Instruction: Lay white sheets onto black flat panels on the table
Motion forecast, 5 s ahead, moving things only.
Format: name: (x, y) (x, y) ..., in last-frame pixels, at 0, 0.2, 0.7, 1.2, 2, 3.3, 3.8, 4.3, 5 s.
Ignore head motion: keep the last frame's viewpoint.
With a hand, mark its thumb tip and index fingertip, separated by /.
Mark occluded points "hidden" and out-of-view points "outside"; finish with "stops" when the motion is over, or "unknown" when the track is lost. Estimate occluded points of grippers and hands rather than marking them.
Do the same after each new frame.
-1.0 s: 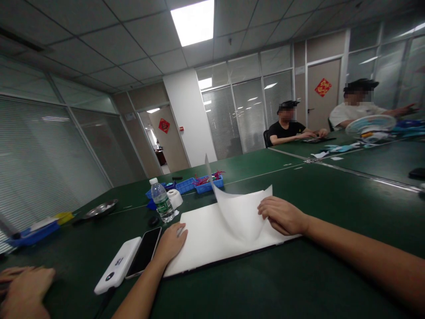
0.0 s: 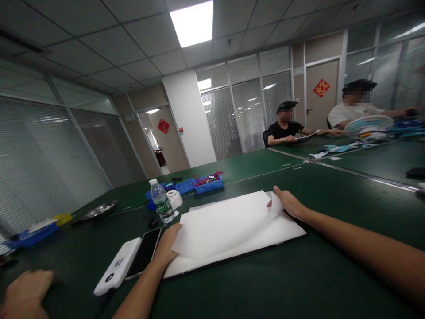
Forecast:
stack of white sheets: (231, 250) (231, 250) (231, 250) (231, 250) (231, 250) (231, 250) (231, 250) (234, 223) (230, 220)
left hand: (185, 237)/(185, 226) (184, 233)/(185, 226) (184, 228)/(183, 226) (183, 230)/(184, 226) (182, 230)/(183, 224) (183, 233)/(184, 223) stops
right hand: (273, 188)/(272, 207) (277, 184)/(271, 202) (276, 185)/(269, 202) (275, 187)/(277, 206) (271, 188)/(276, 205) (273, 190)/(274, 202) (274, 189)/(274, 199) (284, 188)/(282, 189) (280, 193)/(278, 182)

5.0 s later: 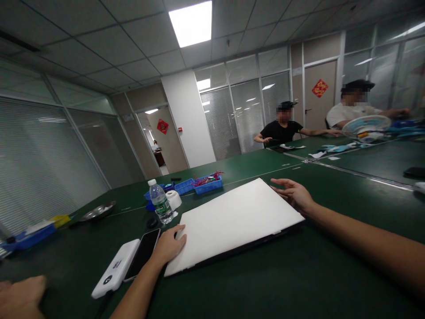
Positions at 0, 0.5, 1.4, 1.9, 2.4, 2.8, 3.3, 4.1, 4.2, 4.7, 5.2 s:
black flat panel: (237, 248) (238, 246) (243, 239) (250, 228) (244, 216) (239, 208) (242, 214) (275, 184) (280, 183) (288, 177) (289, 177)
translucent white sheet: (228, 219) (229, 217) (234, 213) (243, 209) (241, 204) (239, 200) (240, 204) (274, 178) (279, 176) hidden hidden
stack of white sheets: (229, 222) (230, 219) (236, 216) (244, 211) (242, 206) (240, 201) (241, 204) (275, 179) (279, 177) hidden hidden
left hand: (185, 236)/(184, 226) (185, 236)/(184, 225) (183, 230)/(186, 225) (190, 237)/(192, 226) (189, 230)/(193, 221) (188, 224)/(192, 221) (189, 230)/(193, 223) (183, 228)/(181, 223) stops
right hand: (280, 193)/(277, 182) (285, 187)/(283, 183) (281, 186)/(284, 189) (296, 180)/(295, 184) (292, 182)/(291, 188) (299, 184)/(309, 165) (272, 206)/(265, 203) (296, 181)/(289, 178) (299, 179)/(293, 177) (307, 174)/(302, 173) (307, 174)/(302, 172)

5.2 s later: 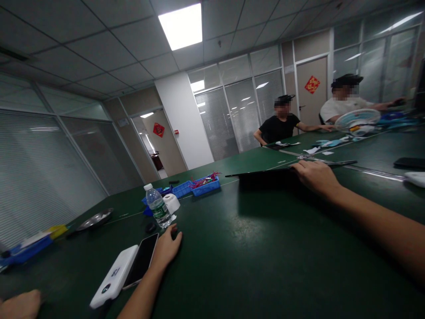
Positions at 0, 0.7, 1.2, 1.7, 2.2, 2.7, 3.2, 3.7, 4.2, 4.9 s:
black flat panel: (282, 175) (288, 172) (289, 173) (282, 177) (280, 177) (278, 180) (249, 201) (232, 216) (229, 225) (233, 249)
translucent white sheet: hidden hidden hidden (291, 165) (291, 164) (293, 169) (293, 169) (293, 169) (293, 169) (303, 178)
left hand: (180, 232)/(176, 225) (179, 232)/(177, 225) (180, 232)/(177, 225) (180, 232)/(177, 226) (180, 232)/(178, 226) (180, 232)/(178, 226) (180, 233)/(178, 226) (177, 225)/(179, 226) (181, 227)/(183, 227) (184, 234)/(185, 228)
right hand: (299, 170)/(294, 169) (302, 165)/(299, 167) (301, 167)/(299, 167) (294, 172)/(293, 172) (293, 172)/(291, 169) (289, 181)/(287, 177) (279, 197)/(276, 194) (269, 215)/(262, 214) (259, 221)/(255, 218) (293, 190)/(294, 189)

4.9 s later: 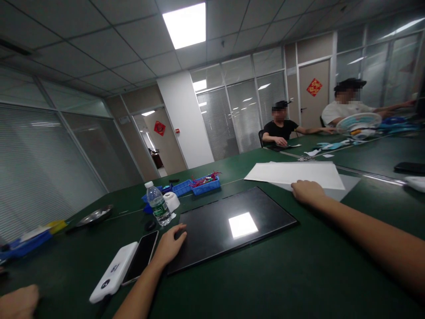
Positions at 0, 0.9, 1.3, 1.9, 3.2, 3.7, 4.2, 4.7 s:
translucent white sheet: (304, 180) (280, 180) (225, 222) (226, 225) stops
translucent white sheet: hidden (294, 173) (294, 173) (294, 173) (291, 176) (292, 177) (293, 177) (281, 178)
right hand: (293, 191)/(295, 190) (286, 185)/(289, 187) (262, 220)/(265, 220) (263, 232)/(260, 227) (291, 189)/(294, 185) (295, 188)/(297, 192) (295, 190)/(296, 193) (289, 182)/(292, 185)

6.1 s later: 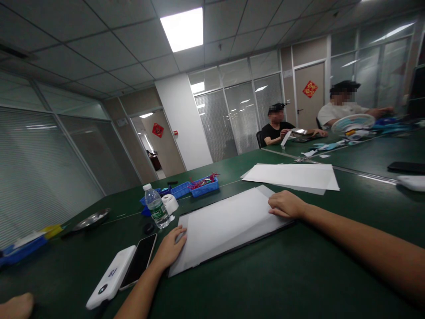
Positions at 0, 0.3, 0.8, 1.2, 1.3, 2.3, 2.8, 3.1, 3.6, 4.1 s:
right hand: (269, 212)/(276, 212) (269, 212)/(276, 212) (268, 210)/(275, 211) (268, 210)/(275, 212) (268, 209)/(275, 211) (263, 228)/(266, 220) (262, 233)/(263, 221) (261, 230)/(261, 220) stops

